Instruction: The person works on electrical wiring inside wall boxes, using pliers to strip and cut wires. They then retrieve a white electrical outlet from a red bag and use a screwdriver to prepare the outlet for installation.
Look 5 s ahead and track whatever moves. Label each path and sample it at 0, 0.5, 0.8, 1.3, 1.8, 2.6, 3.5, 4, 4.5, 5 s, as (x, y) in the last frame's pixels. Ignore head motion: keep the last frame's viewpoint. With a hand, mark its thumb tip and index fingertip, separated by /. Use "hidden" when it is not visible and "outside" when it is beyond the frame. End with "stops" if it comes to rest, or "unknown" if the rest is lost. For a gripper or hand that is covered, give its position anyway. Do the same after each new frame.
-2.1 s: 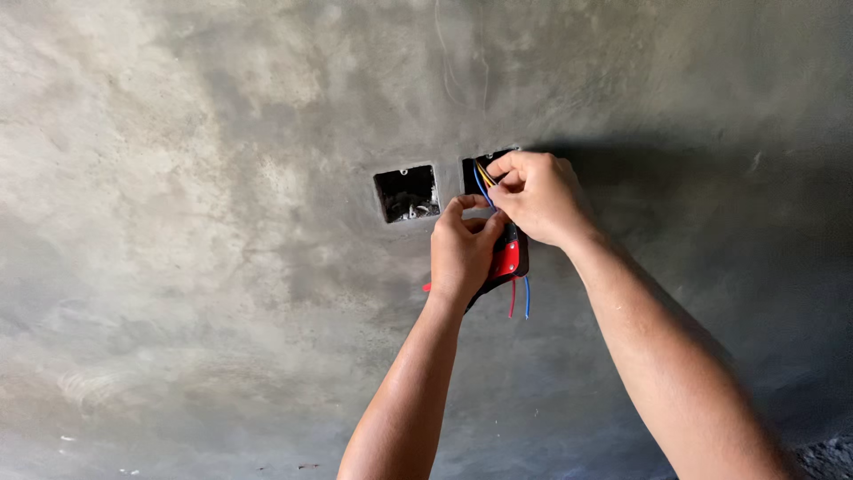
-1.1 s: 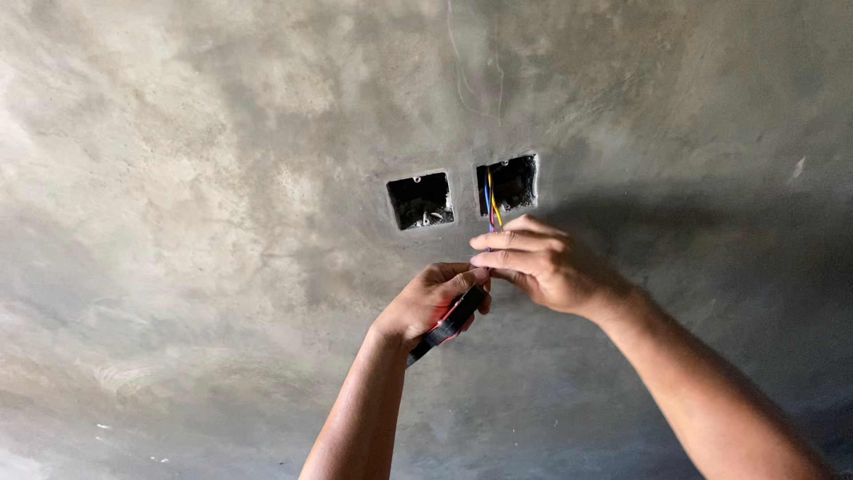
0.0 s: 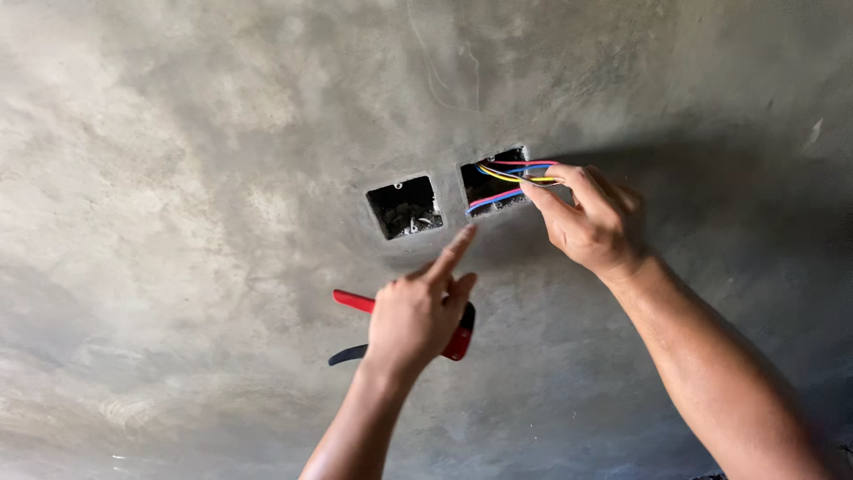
red and black wire stripper pliers: (426, 328) (444, 318) (458, 327) (491, 331) (409, 319) (402, 270) (404, 276) (407, 275) (405, 274) (398, 278)
red wire: (533, 164) (526, 184) (530, 183) (525, 186) (504, 185) (496, 169) (501, 171) hidden hidden hidden
blue wire: (522, 184) (505, 204) (514, 203) (522, 191) (498, 190) hidden hidden hidden hidden hidden
pair of yellow wires: (512, 177) (517, 186) (531, 181) (535, 180) (523, 189) (508, 185) (490, 192) (536, 219) stops
left hand: (472, 281)/(466, 226) (484, 270)/(462, 216) (494, 279)/(463, 219) (533, 286)/(499, 222) (432, 257)/(425, 245) (418, 210)/(419, 192) (415, 215)/(415, 198) (416, 213)/(417, 202) (424, 216)/(406, 222) (431, 222)/(416, 210)
right hand: (557, 186)/(527, 179) (524, 201)/(519, 194) (519, 206)/(526, 196) (515, 199)/(523, 197) (504, 205)/(500, 196) (490, 202)/(484, 192) (509, 200)/(514, 196) (500, 185)/(499, 179) (505, 181)/(501, 182) (510, 186)/(513, 197)

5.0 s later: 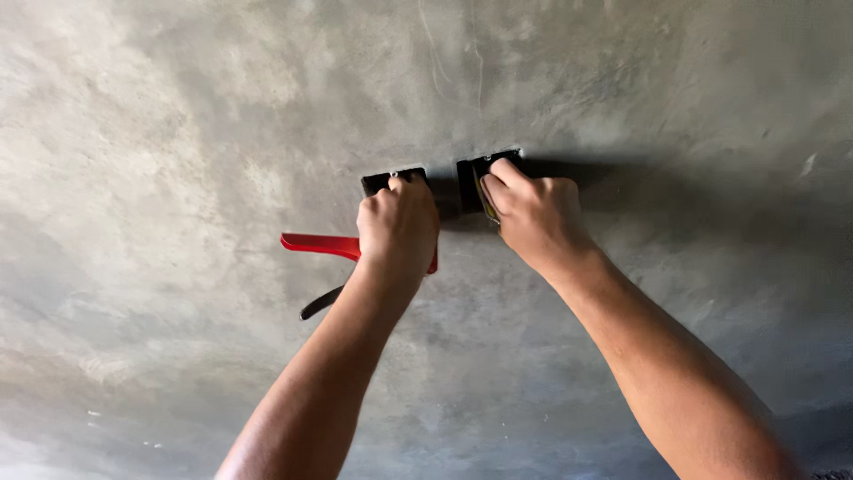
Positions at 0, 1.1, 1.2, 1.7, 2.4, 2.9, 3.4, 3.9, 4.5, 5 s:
red and black wire stripper pliers: (380, 253) (383, 255) (386, 257) (392, 267) (388, 277) (403, 276) (407, 279) (413, 278) (411, 276) (401, 284)
left hand: (419, 205)/(406, 192) (425, 201)/(415, 206) (425, 200)/(414, 208) (426, 210)/(414, 221) (426, 221)/(416, 232) (432, 217)/(421, 236) (434, 222)/(426, 233) (437, 217)/(429, 232) (438, 215)/(425, 229) (426, 219)/(418, 236)
right hand: (494, 180)/(496, 190) (499, 189)/(501, 176) (503, 184)/(502, 178) (505, 190)/(513, 177) (520, 172)/(532, 186) (506, 166)/(519, 177) (505, 169)/(518, 163) (507, 166)/(522, 164) (508, 160)/(531, 157) (507, 164)/(524, 151)

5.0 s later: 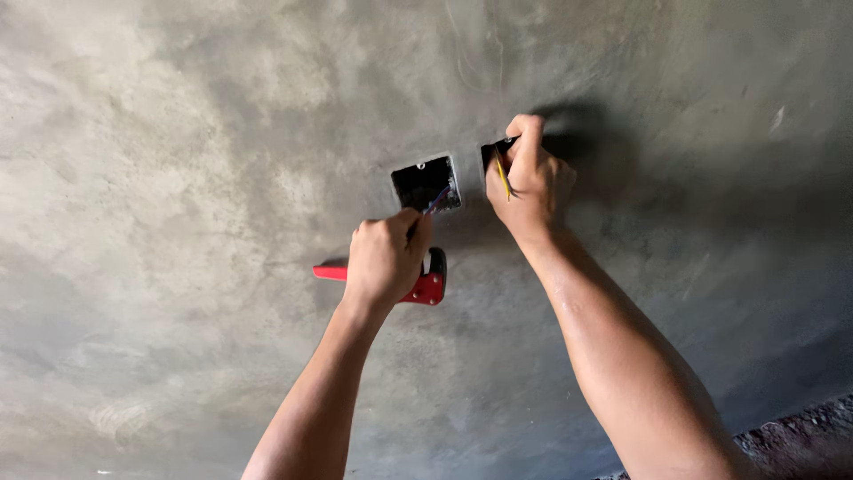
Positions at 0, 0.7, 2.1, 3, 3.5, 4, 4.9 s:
red and black wire stripper pliers: (411, 285) (408, 285) (394, 299) (403, 289) (404, 287) (409, 277) (387, 294)
left hand: (425, 215)/(419, 235) (424, 216)/(412, 238) (405, 230)/(395, 249) (415, 220)/(406, 244) (419, 220)/(405, 243) (418, 208)/(405, 230) (398, 222)/(386, 248)
right hand: (498, 146)/(513, 130) (502, 148)/(508, 128) (483, 152)/(495, 137) (504, 175)/(507, 142) (491, 167)/(501, 147) (491, 146)/(501, 140) (499, 163)/(503, 149)

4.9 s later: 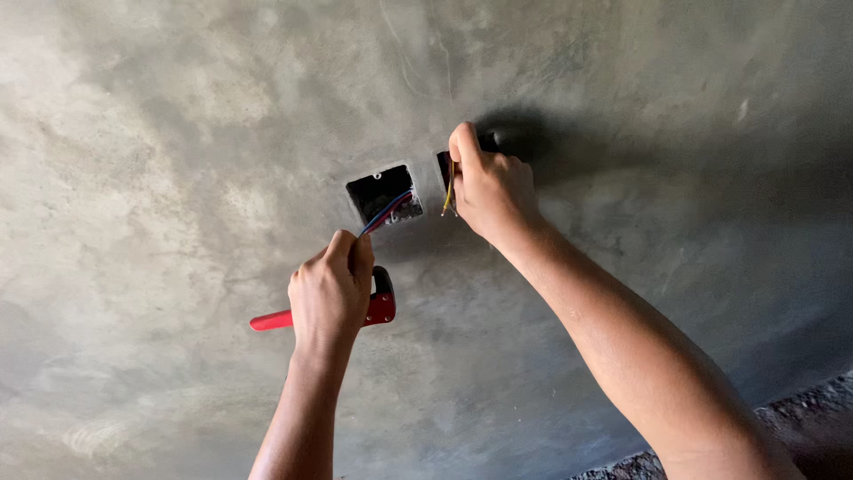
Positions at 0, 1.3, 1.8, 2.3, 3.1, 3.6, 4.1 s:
red and black wire stripper pliers: (360, 309) (371, 306) (374, 316) (356, 305) (330, 321) stops
red wire: (385, 217) (392, 222) (395, 227) (387, 221) (356, 234) stops
blue wire: (384, 212) (388, 219) (395, 218) (385, 218) (354, 229) stops
left hand: (363, 236)/(355, 263) (383, 237)/(377, 254) (397, 247)/(385, 270) (369, 231)/(356, 260) (326, 251)/(322, 281) (325, 252)/(331, 270) (328, 251)/(331, 271)
right hand: (458, 168)/(459, 153) (444, 169)/(452, 157) (447, 166)/(456, 150) (452, 175)/(440, 171) (499, 224)/(497, 214) (429, 234)/(423, 194) (435, 219)/(425, 182)

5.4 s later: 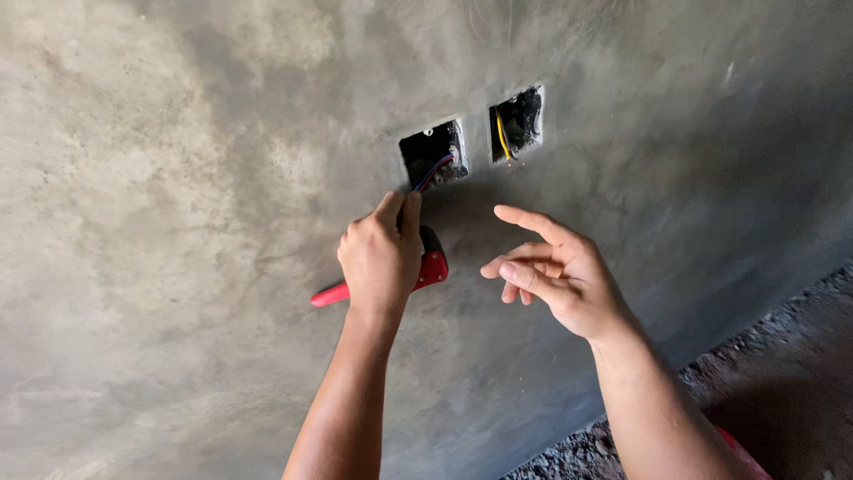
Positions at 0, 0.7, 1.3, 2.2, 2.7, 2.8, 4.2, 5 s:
red and black wire stripper pliers: (407, 273) (420, 279) (491, 343) (594, 353) (662, 357) (656, 353) (602, 346) (623, 375)
red wire: (432, 173) (435, 179) (438, 164) (436, 145) (438, 169) (441, 165) (456, 157) (489, 157)
blue wire: (429, 172) (433, 177) (438, 158) (433, 141) (432, 166) (434, 163) (451, 152) (451, 152)
left hand: (413, 194)/(403, 220) (418, 198)/(410, 226) (459, 259)/(483, 277) (413, 150)/(392, 166) (402, 174)/(387, 193) (404, 174)/(387, 189) (426, 181)/(423, 188) (459, 183)/(465, 204)
right hand: (507, 268)/(499, 214) (517, 310)/(531, 218) (481, 421)/(463, 337) (573, 398)/(567, 382) (585, 388)/(574, 381) (586, 384)/(573, 380) (573, 378)/(562, 379) (565, 411)/(557, 407)

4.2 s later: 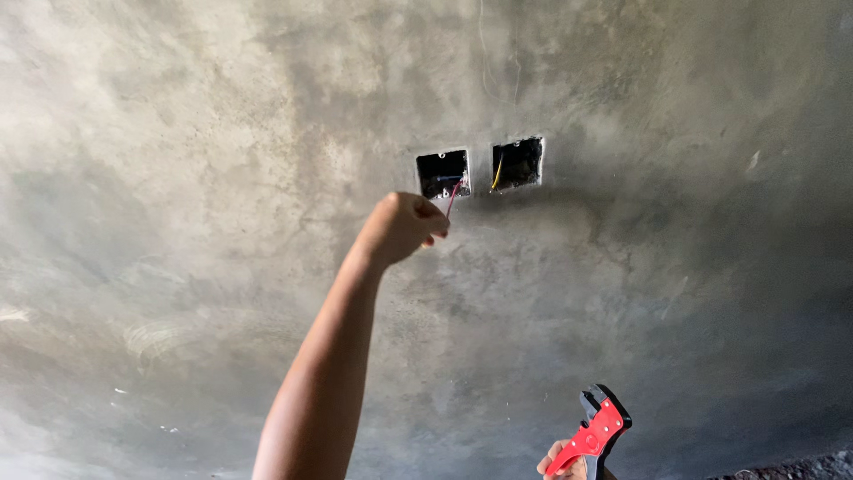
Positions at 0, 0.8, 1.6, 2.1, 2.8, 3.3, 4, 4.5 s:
red and black wire stripper pliers: (593, 436) (604, 473) (501, 301) (503, 299) (533, 319) (495, 277) (507, 279) (519, 294)
red wire: (452, 200) (478, 207) (465, 222) (440, 217) (430, 239) stops
blue wire: (448, 179) (448, 179) (448, 179) (448, 179) (448, 179) (456, 225) stops
left hand: (442, 216)/(441, 221) (473, 226)/(476, 245) (475, 217)/(472, 241) (480, 224)/(478, 250) (459, 229)/(456, 244) (460, 224)/(462, 219) (467, 229)/(470, 222) (472, 234)/(472, 226)
right hand: (553, 455)/(542, 452) outside/(525, 475) (481, 315)/(470, 309) (485, 303)/(470, 310) (510, 336)/(495, 321) (478, 291)/(474, 299) (485, 298)/(485, 309) (497, 311)/(488, 317)

